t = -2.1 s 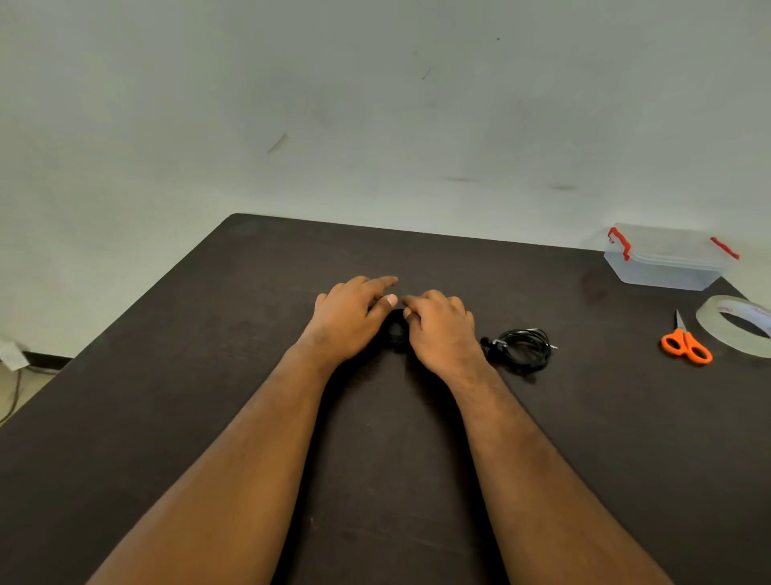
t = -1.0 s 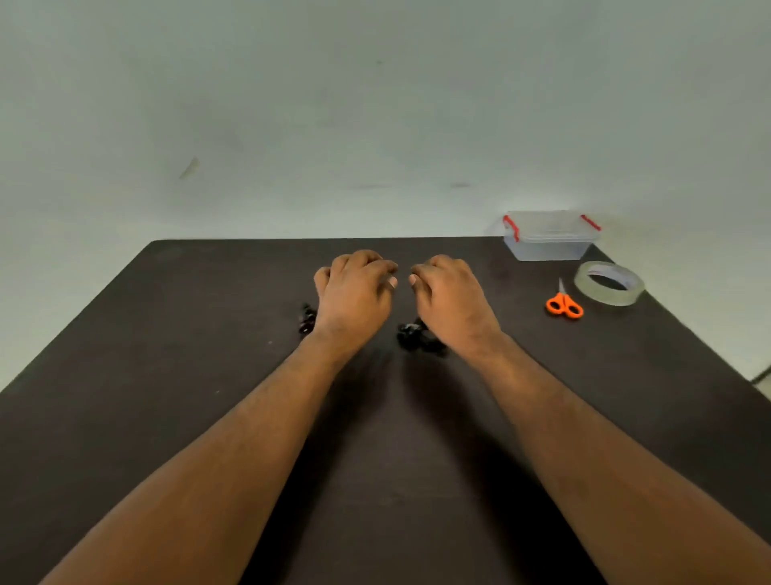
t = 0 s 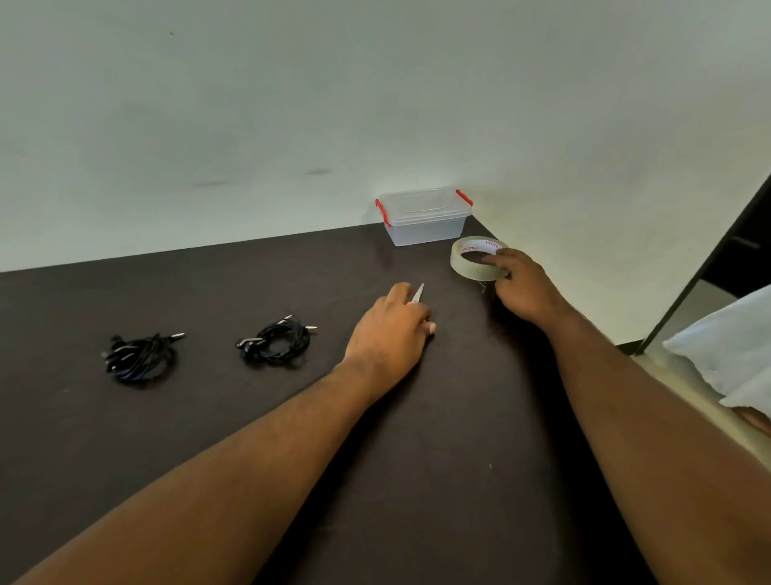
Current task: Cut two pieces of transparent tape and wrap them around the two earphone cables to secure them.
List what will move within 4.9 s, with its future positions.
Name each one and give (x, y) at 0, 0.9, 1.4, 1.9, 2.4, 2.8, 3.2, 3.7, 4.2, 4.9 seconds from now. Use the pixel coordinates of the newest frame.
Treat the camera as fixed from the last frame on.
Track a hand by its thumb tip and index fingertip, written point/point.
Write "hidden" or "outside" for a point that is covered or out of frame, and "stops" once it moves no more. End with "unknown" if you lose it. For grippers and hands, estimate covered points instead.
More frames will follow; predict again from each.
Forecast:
orange-handled scissors: (414, 304) (176, 524) stops
roll of transparent tape: (479, 258) (171, 367) (161, 371) (167, 363) (181, 365) (160, 376) (152, 375) (171, 354) (164, 363) (196, 346)
left hand: (431, 320)/(422, 320) (114, 448)/(64, 368) (109, 399)/(93, 370) (103, 393)/(111, 379) (114, 392)/(114, 386) (117, 396)/(105, 362) (112, 415)/(119, 372) (116, 401)/(99, 378) (107, 402)/(107, 405) (46, 417)/(45, 422)
right hand: (506, 284)/(485, 260) (166, 401)/(155, 370) (143, 384)/(126, 379) (126, 377)/(154, 357) (142, 384)/(162, 364) (124, 394)/(143, 373) (127, 405)/(140, 377) (142, 394)/(148, 373) (139, 400)/(145, 379) (189, 376)/(203, 358)

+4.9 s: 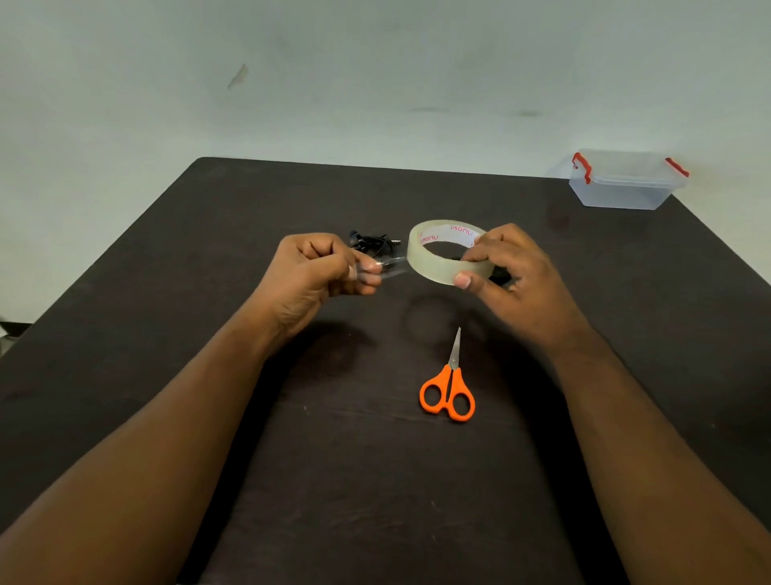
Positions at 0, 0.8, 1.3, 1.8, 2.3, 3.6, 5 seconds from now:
roll of transparent tape: (451, 252) (456, 270) (469, 259) (497, 254) (535, 291) (535, 319) (535, 319)
left hand: (351, 276)/(359, 280) (357, 271)/(365, 271) (365, 273)/(368, 250) (342, 264)/(351, 245) (363, 282)/(361, 273) (357, 290)/(354, 283) (358, 285)/(356, 280)
right hand: (457, 274)/(460, 263) (444, 269)/(461, 274) (460, 258)/(475, 263) (501, 252)/(516, 262) (523, 312)/(558, 304) (446, 391)/(467, 381) unknown

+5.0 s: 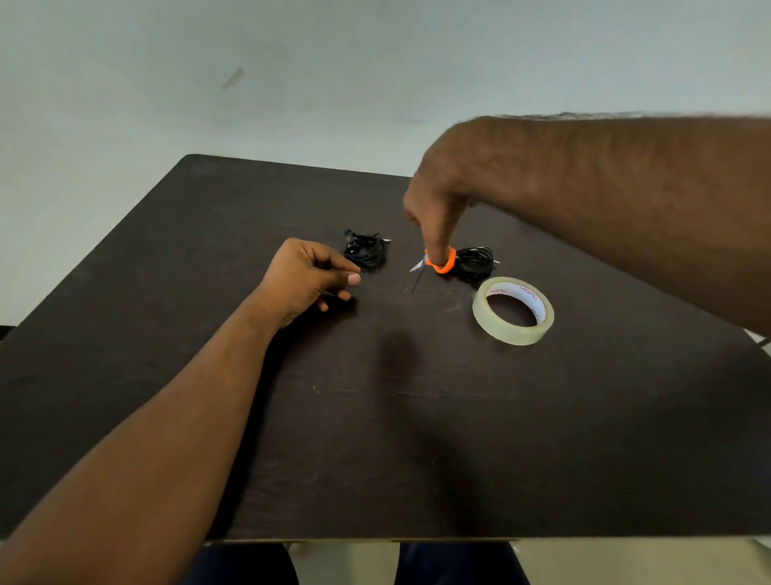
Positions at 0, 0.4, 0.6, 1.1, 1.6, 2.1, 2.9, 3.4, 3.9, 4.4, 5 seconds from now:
coiled black earphones: (365, 250) (365, 250) (365, 250) (365, 250) (365, 250) (365, 250) (365, 250) (365, 250) (370, 252) (349, 243) (373, 238)
orange-handled scissors: hidden hidden hidden (434, 285) (406, 366) stops
piece of transparent tape: hidden hidden (374, 282) (358, 270) (367, 276) (375, 278) (362, 281) (407, 217) (405, 221) (387, 246) (382, 253)
left hand: (359, 278)/(358, 273) (360, 277)/(357, 273) (359, 278)/(356, 274) (345, 265)/(342, 265) (358, 269)/(357, 264) (369, 278)/(361, 250) (367, 283)/(360, 222) (366, 265)/(365, 239) (373, 261)/(369, 266) (337, 233)/(347, 246) (364, 230)/(373, 235)

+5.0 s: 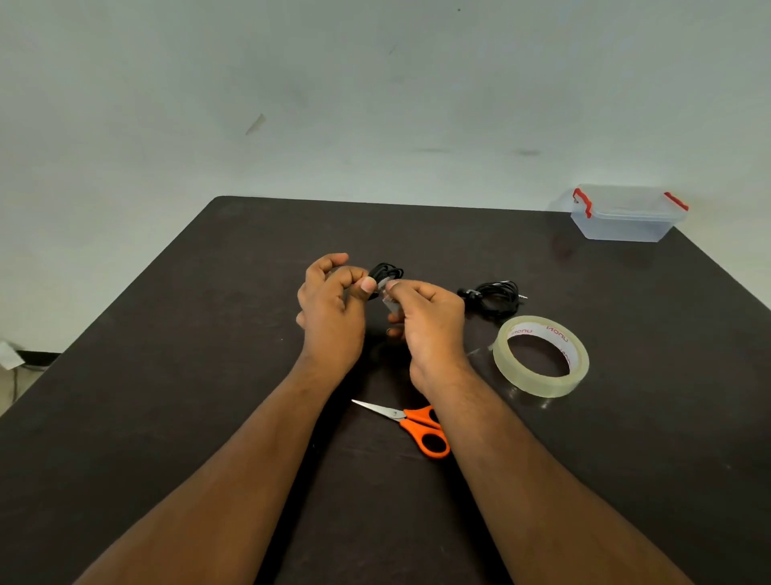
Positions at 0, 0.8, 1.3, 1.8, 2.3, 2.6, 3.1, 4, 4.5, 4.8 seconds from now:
coiled black earphones: (382, 279) (394, 277) (396, 271) (397, 274) (400, 277) (398, 292) (385, 283) (387, 315) (385, 311) (391, 307)
piece of transparent tape: (389, 296) (386, 281) hidden hidden hidden (392, 297) (389, 288) (374, 274) (369, 274) (377, 266)
left hand: (370, 272)/(378, 279) (388, 283)/(380, 289) (386, 283)/(373, 253) (382, 276)/(382, 265) (381, 290)/(387, 269) (376, 299)/(388, 278) (383, 282)/(374, 259) (382, 289)/(381, 287) (378, 291)/(343, 253) (390, 285)/(345, 229)
right hand: (390, 283)/(382, 287) (390, 281)/(384, 278) (388, 277)/(388, 277) (391, 275)/(386, 275) (396, 278)/(400, 273) (393, 286)/(419, 284) (417, 272)/(408, 261) (386, 300)/(387, 287) (383, 296)/(380, 281) (394, 287)/(388, 275)

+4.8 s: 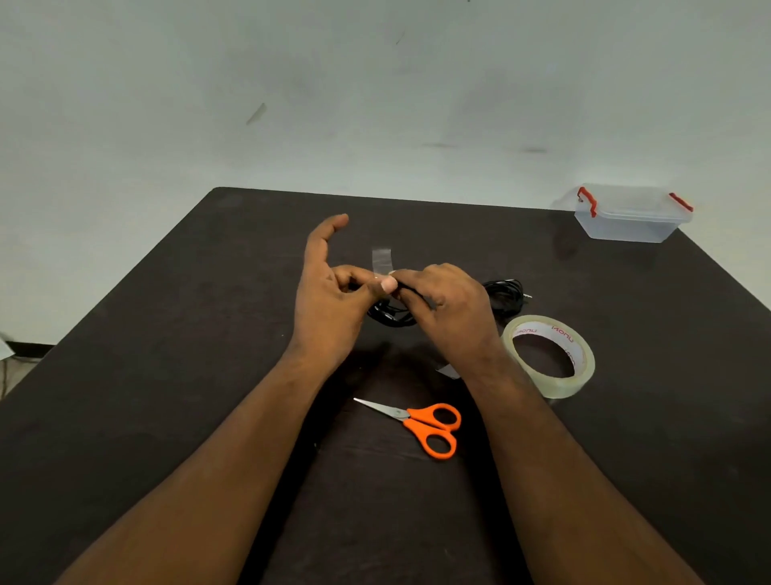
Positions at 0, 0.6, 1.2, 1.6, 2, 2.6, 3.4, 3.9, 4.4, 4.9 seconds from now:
coiled black earphones: (395, 304) (388, 301) (390, 301) (399, 305) (383, 307) (383, 315) (398, 309) (408, 305) (425, 308) (400, 295)
piece of transparent tape: (382, 262) (379, 273) (388, 283) (397, 295) (381, 284) (382, 294) (401, 276) (408, 274) (430, 286) (392, 274)
left hand: (395, 281)/(349, 222) (374, 282)/(378, 234) (373, 275)/(384, 277) (392, 281)/(399, 287) (379, 278)/(386, 287) (375, 278)/(385, 284) (392, 290)/(395, 279) (399, 286)/(404, 259) (405, 275)/(426, 260) (377, 274)/(389, 263)
right hand: (399, 283)/(392, 271) (395, 286)/(393, 272) (395, 285)/(392, 268) (405, 296)/(396, 258) (390, 282)/(385, 273) (393, 286)/(389, 285) (410, 271)/(404, 277) (411, 267)/(415, 280) (422, 291)/(442, 276) (399, 275)/(397, 264)

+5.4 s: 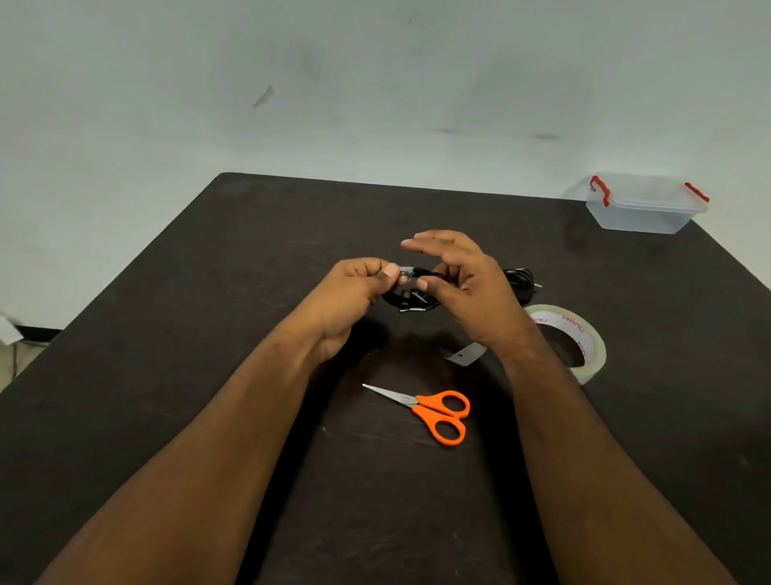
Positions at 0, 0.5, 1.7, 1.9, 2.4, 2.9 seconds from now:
coiled black earphones: (411, 291) (415, 298) (412, 295) (409, 294) (416, 318) (416, 318)
left hand: (396, 270)/(408, 285) (398, 273)/(410, 283) (403, 259)/(409, 258) (394, 258)/(401, 268) (463, 327)/(469, 292) (446, 335)/(446, 339)
right hand: (420, 282)/(405, 241) (413, 274)/(408, 255) (409, 269)/(405, 260) (412, 266)/(408, 254) (501, 289)/(492, 282) (486, 329)/(480, 301)

